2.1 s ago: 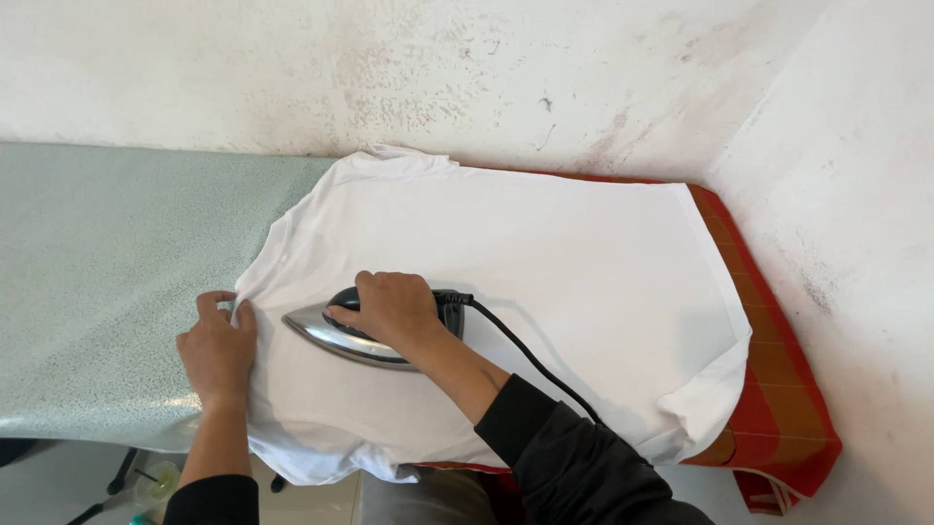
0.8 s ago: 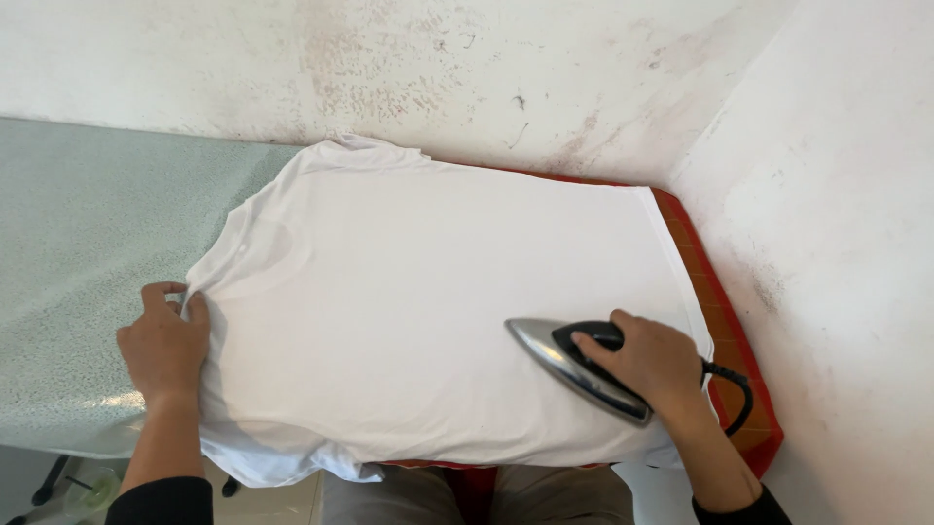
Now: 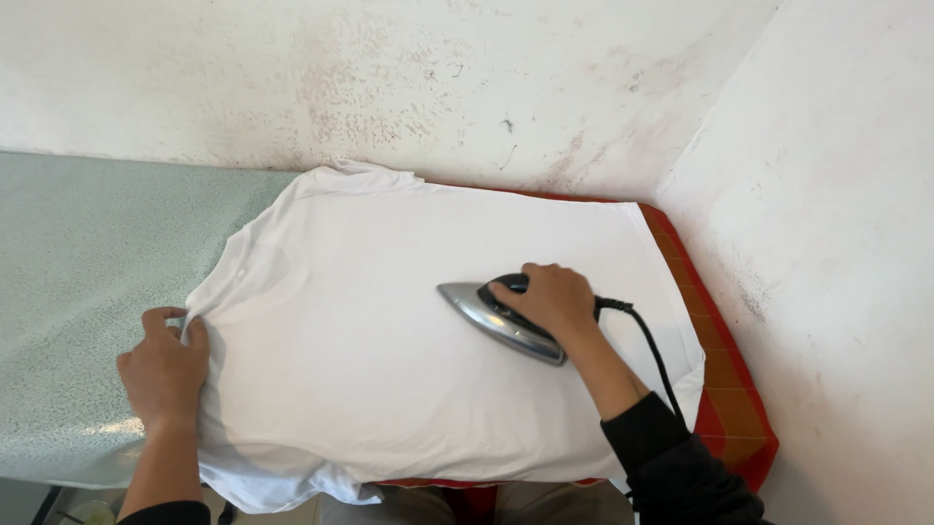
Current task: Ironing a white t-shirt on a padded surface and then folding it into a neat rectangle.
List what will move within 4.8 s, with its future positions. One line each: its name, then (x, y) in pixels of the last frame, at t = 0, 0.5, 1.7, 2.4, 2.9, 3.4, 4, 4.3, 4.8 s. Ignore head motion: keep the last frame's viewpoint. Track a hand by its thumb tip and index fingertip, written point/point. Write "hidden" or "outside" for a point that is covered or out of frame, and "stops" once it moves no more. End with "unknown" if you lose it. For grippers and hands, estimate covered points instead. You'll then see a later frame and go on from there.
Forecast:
white t-shirt: (430, 328) (448, 309) (435, 330) (438, 331) (431, 330) (432, 329) (450, 330) (442, 328) (426, 328)
black and silver iron: (511, 316) (405, 376) (615, 382) (516, 415) (506, 316) (429, 439) (523, 272) (624, 274) (600, 367)
right hand: (490, 286)/(529, 295) (359, 359)/(416, 357) (601, 354)/(649, 372) (490, 408)/(537, 394) (484, 292)/(528, 303) (404, 438)/(456, 411) (501, 233)/(536, 245) (614, 229)/(644, 264) (583, 349)/(628, 354)

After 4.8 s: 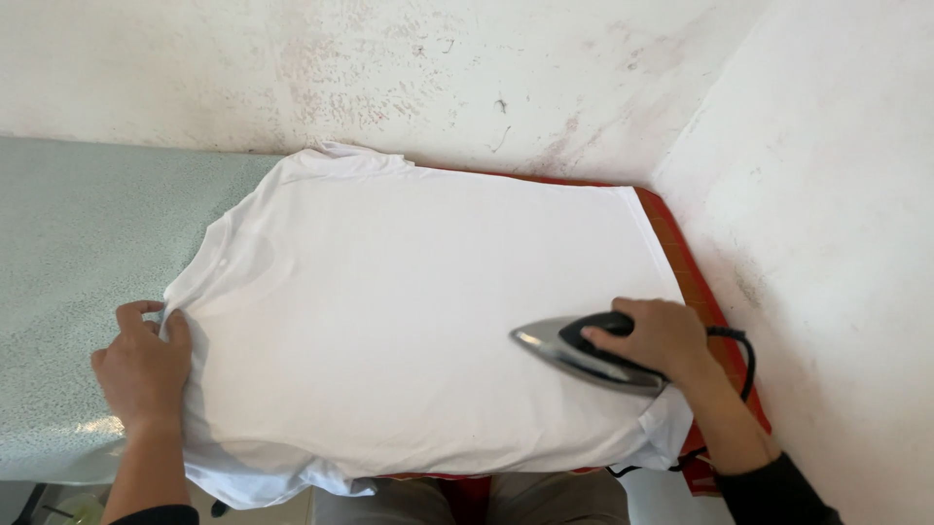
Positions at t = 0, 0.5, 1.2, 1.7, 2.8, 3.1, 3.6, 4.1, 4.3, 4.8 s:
white t-shirt: (423, 314) (428, 313) (430, 314) (404, 302) (426, 321) (419, 311) (429, 313) (424, 304) (425, 299) (444, 299)
black and silver iron: (601, 351) (521, 337) (386, 249) (321, 211) (597, 260) (583, 310) (659, 385) (762, 291) (768, 270) (764, 298)
left hand: (172, 316)/(156, 315) (171, 315)/(157, 313) (164, 317)/(150, 312) (159, 316)/(144, 310) (159, 326)/(137, 296) (416, 323)/(396, 288) (537, 442)/(536, 386) (547, 408)/(560, 390) (531, 392)/(548, 380) (538, 448)/(534, 436)
right hand: (584, 333)/(630, 338) (502, 319)/(549, 320) (357, 233)/(404, 227) (284, 190)/(327, 193) (589, 216)/(621, 233) (561, 279)/(591, 277) (635, 340)/(669, 371) (781, 282)/(781, 319) (783, 285)/(770, 298) (782, 322)/(767, 316)

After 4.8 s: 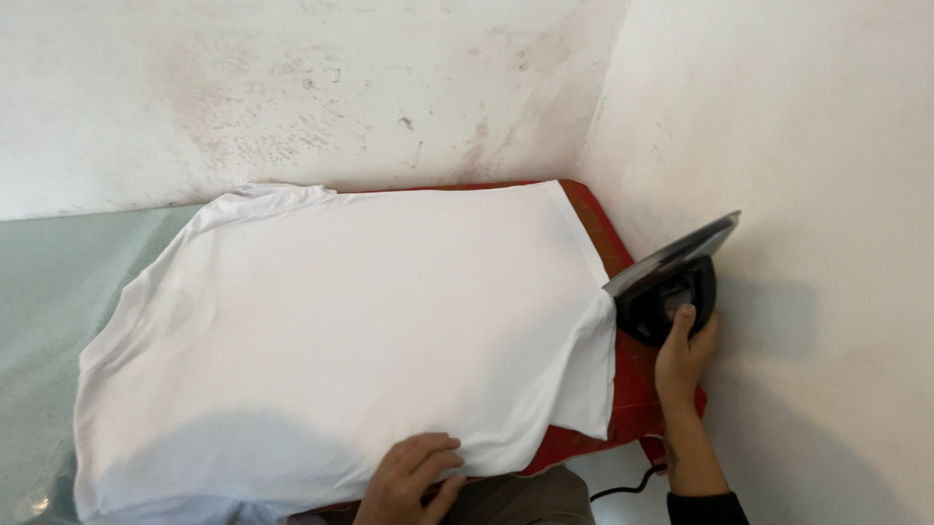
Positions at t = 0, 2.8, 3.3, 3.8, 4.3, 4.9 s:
white t-shirt: (350, 338) (383, 357) (380, 358) (375, 342) (377, 296) (369, 288)
black and silver iron: (668, 286) (651, 299) stops
left hand: (463, 475)/(458, 464) outside outside (15, 523)/(68, 517) (94, 386)/(76, 374) (69, 410)/(87, 401)

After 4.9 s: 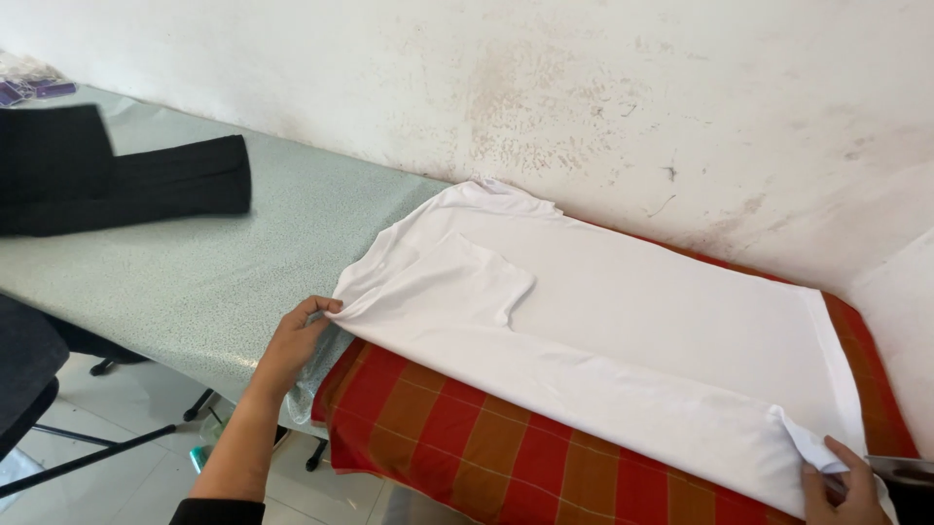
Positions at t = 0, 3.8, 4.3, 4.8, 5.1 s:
white t-shirt: (591, 324) (440, 288) (497, 300) (591, 338) (600, 336)
left hand: (330, 314)/(342, 313) (313, 306)/(315, 307) (316, 309)/(307, 292) (412, 291)/(382, 286) (389, 275)/(383, 281)

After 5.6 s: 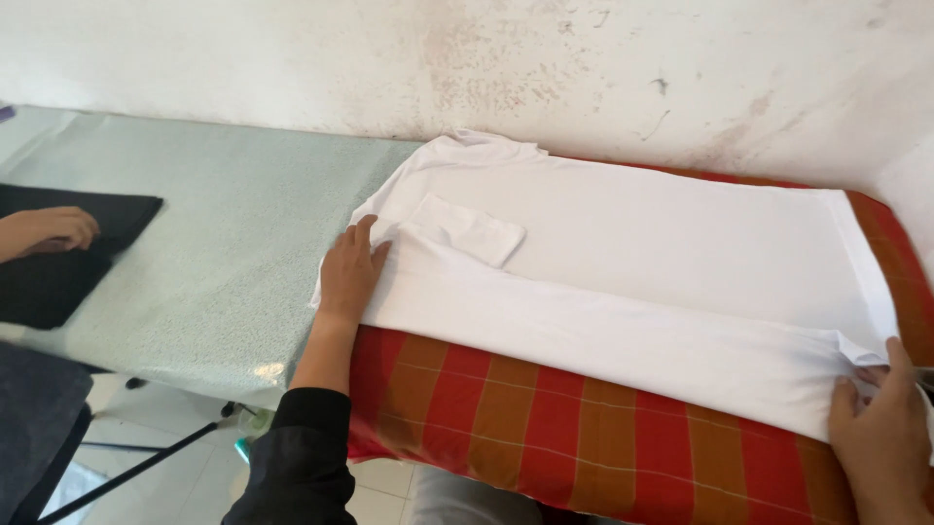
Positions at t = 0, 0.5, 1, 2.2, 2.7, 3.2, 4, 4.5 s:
white t-shirt: (606, 273) (602, 280) (607, 288) (607, 282) (571, 270) (585, 271) (592, 264) (599, 273)
left hand: (381, 243)/(369, 223) (326, 280)/(318, 293) (299, 277)/(298, 279) (329, 286)/(313, 260) (331, 290)/(317, 272) (332, 290)/(324, 272) (482, 252)/(492, 253) (475, 258)/(477, 224)
right hand: (847, 384)/(890, 342) (830, 376)/(839, 369) (797, 372)/(818, 339) (799, 371)/(818, 339) (836, 381)/(841, 345) (854, 333)/(847, 322) (806, 339)/(797, 302) (776, 344)/(813, 305)

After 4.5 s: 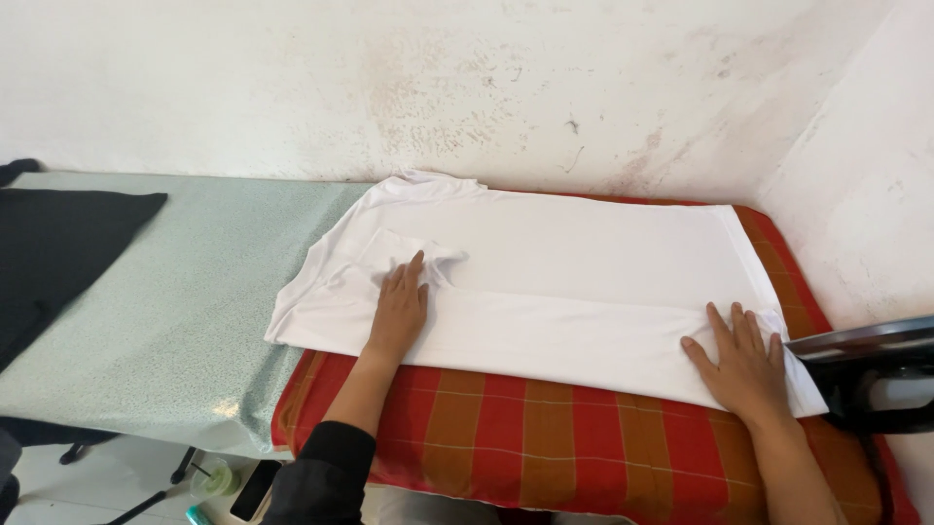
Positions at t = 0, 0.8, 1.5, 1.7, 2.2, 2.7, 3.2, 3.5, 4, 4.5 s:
white t-shirt: (533, 292) (519, 290) (503, 296) (496, 290) (515, 284) (515, 300) (525, 304) (490, 280) (508, 289) (501, 292)
black and silver iron: (876, 369) (896, 342) (705, 368) (617, 372) (424, 351) (325, 344) (320, 351) (361, 385) (570, 380) (684, 384)
left hand: (421, 287)/(421, 255) (283, 324)/(260, 324) (261, 324)/(248, 321) (257, 323)/(245, 319) (253, 321)/(243, 316) (259, 324)/(249, 317) (258, 328)/(250, 320) (258, 326)/(248, 318) (260, 324)/(251, 319) (255, 328)/(244, 322)
right hand: (686, 341)/(713, 305) (933, 358)/outside (694, 333)/(750, 329) (619, 353)/(680, 364) (424, 337)/(474, 313) (311, 328)/(367, 307) (304, 336)/(363, 311) (360, 356)/(434, 329) (572, 337)/(636, 361) (669, 341)/(730, 355)

